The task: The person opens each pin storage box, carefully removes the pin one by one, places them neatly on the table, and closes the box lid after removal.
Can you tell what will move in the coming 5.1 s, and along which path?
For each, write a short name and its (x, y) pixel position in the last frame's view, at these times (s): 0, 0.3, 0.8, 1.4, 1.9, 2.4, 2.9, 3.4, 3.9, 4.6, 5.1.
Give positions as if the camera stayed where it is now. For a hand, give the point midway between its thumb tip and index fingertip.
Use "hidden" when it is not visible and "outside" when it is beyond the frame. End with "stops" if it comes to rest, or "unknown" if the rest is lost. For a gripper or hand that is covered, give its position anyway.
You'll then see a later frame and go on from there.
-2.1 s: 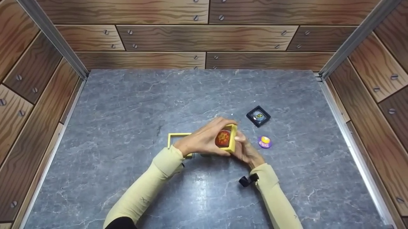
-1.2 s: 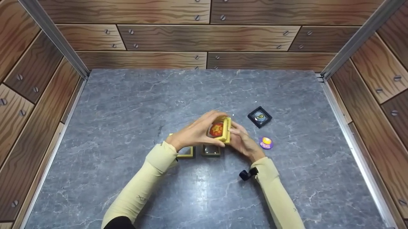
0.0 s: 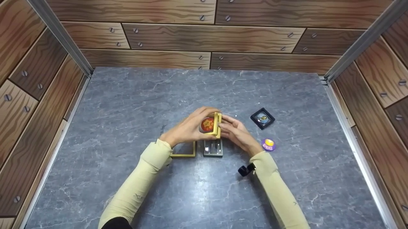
yellow square pin box: (211, 125) (207, 123) (200, 118) (190, 116) (185, 117) (184, 119) (183, 120) (183, 120) (183, 121) (179, 120) (178, 120)
round red-orange pin with yellow star: (208, 125) (204, 122) (199, 119) (192, 116) (187, 117) (187, 120) (185, 120) stops
left hand: (224, 128) (219, 125) (210, 119) (195, 113) (185, 111) (182, 113) stops
right hand: (224, 123) (222, 122) (217, 120) (208, 118) (203, 120) (203, 123) (202, 125) (202, 125) (201, 124) (190, 122) (188, 124)

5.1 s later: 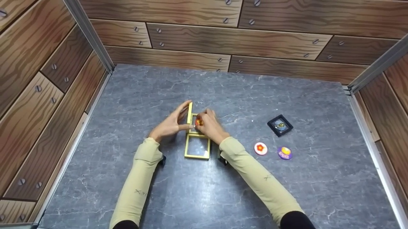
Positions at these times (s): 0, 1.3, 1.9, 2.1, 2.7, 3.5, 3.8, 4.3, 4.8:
round red-orange pin with yellow star: (200, 123) (209, 121) (225, 122) (228, 124) (241, 126) (256, 128) stops
right hand: (203, 126) (212, 124) (227, 126) (231, 127) (243, 129) (257, 131) stops

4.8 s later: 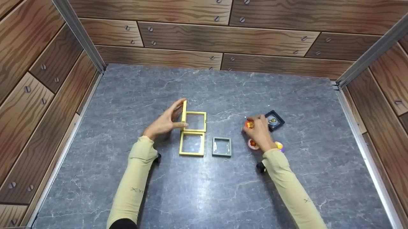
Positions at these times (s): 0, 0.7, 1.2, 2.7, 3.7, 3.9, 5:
right hand: (251, 126) (252, 124) (248, 120) (211, 115) (199, 114) (201, 115) (206, 119)

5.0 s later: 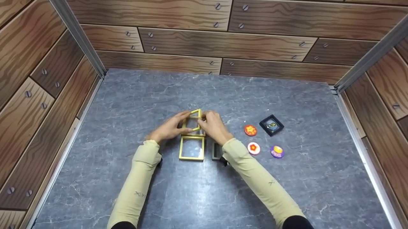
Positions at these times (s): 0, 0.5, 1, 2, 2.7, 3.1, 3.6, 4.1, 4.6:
right hand: (206, 123) (208, 127) (210, 129) stops

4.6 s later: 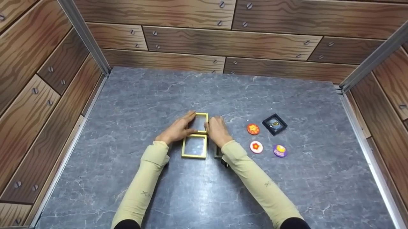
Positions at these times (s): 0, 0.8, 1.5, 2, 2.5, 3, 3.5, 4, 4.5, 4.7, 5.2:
left hand: (202, 124) (209, 124) (226, 124) (238, 126) (250, 127) (263, 129) (270, 129) (278, 127) (278, 128) (280, 128) (283, 129)
right hand: (213, 128) (216, 126) (226, 129) (238, 132) (248, 135) (260, 137) (266, 143) (273, 142) (282, 140) (286, 137) (292, 135)

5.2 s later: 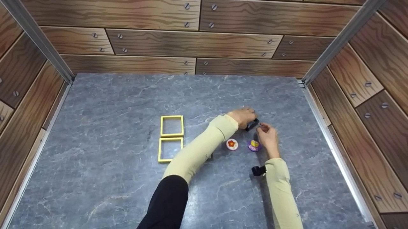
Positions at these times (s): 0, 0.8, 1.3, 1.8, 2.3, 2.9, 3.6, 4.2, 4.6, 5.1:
black square box with pin inside: (251, 123) (252, 124) (252, 123) (249, 122) (246, 123) (240, 123) (232, 125) (228, 125) stops
left hand: (256, 125) (256, 124) (257, 125) (256, 125) (253, 126) (249, 124) (241, 126) (237, 125) stops
right hand: (264, 129) (263, 127) (263, 127) (260, 126) (258, 126) (253, 124) (245, 125) (240, 124) (238, 124) (236, 124)

